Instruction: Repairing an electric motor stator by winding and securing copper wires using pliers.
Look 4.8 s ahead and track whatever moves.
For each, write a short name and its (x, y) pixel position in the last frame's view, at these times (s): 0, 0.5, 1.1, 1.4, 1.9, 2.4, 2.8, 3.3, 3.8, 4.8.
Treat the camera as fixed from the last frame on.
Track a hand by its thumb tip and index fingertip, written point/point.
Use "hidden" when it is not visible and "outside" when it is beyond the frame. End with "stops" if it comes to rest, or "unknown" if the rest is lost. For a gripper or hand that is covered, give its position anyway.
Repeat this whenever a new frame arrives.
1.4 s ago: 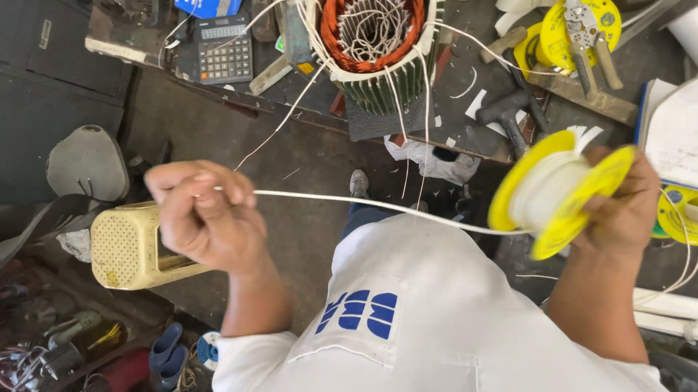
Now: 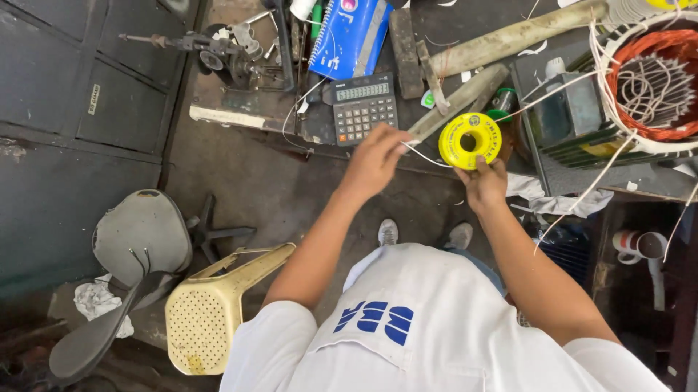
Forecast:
yellow spool of white wire: (470, 142) (478, 120) (478, 120) (478, 120) (478, 120) (478, 120) (478, 120) (481, 130) (438, 107) (442, 110)
left hand: (404, 145)/(412, 139) (455, 144)/(472, 140) (510, 157)/(516, 156) (472, 162)/(472, 161) (462, 154)/(462, 157) (451, 127)/(457, 126) (429, 115)/(443, 92) (468, 125)/(460, 117) (415, 113)/(414, 94) (355, 224)/(353, 220)
right hand: (482, 155)/(482, 153) (483, 154)/(493, 145) (511, 164)/(519, 159) (482, 177)/(493, 189) (476, 175)/(476, 182) (484, 171)/(485, 161) (463, 194)/(467, 183) (441, 214)/(444, 208) (436, 195)/(437, 190) (440, 310)/(447, 300)

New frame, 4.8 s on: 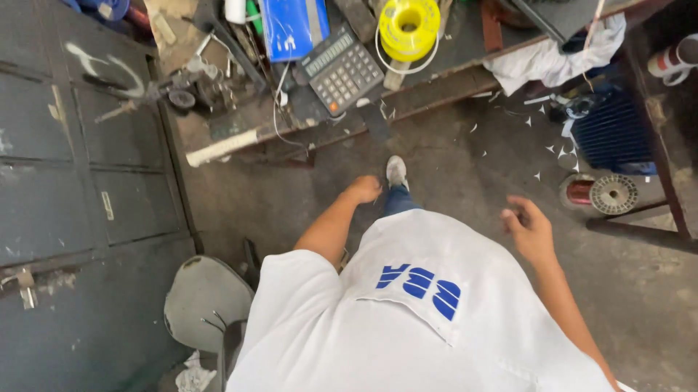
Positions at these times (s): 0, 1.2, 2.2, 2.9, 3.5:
left hand: (384, 186)/(380, 184) (414, 197)/(410, 197) (380, 155)/(385, 157) (470, 181)/(472, 187) (525, 180)/(526, 184)
right hand: (507, 212)/(509, 200) (545, 302)/(539, 306) (520, 242)/(517, 241) (585, 319)/(583, 317) (663, 335)/(650, 337)

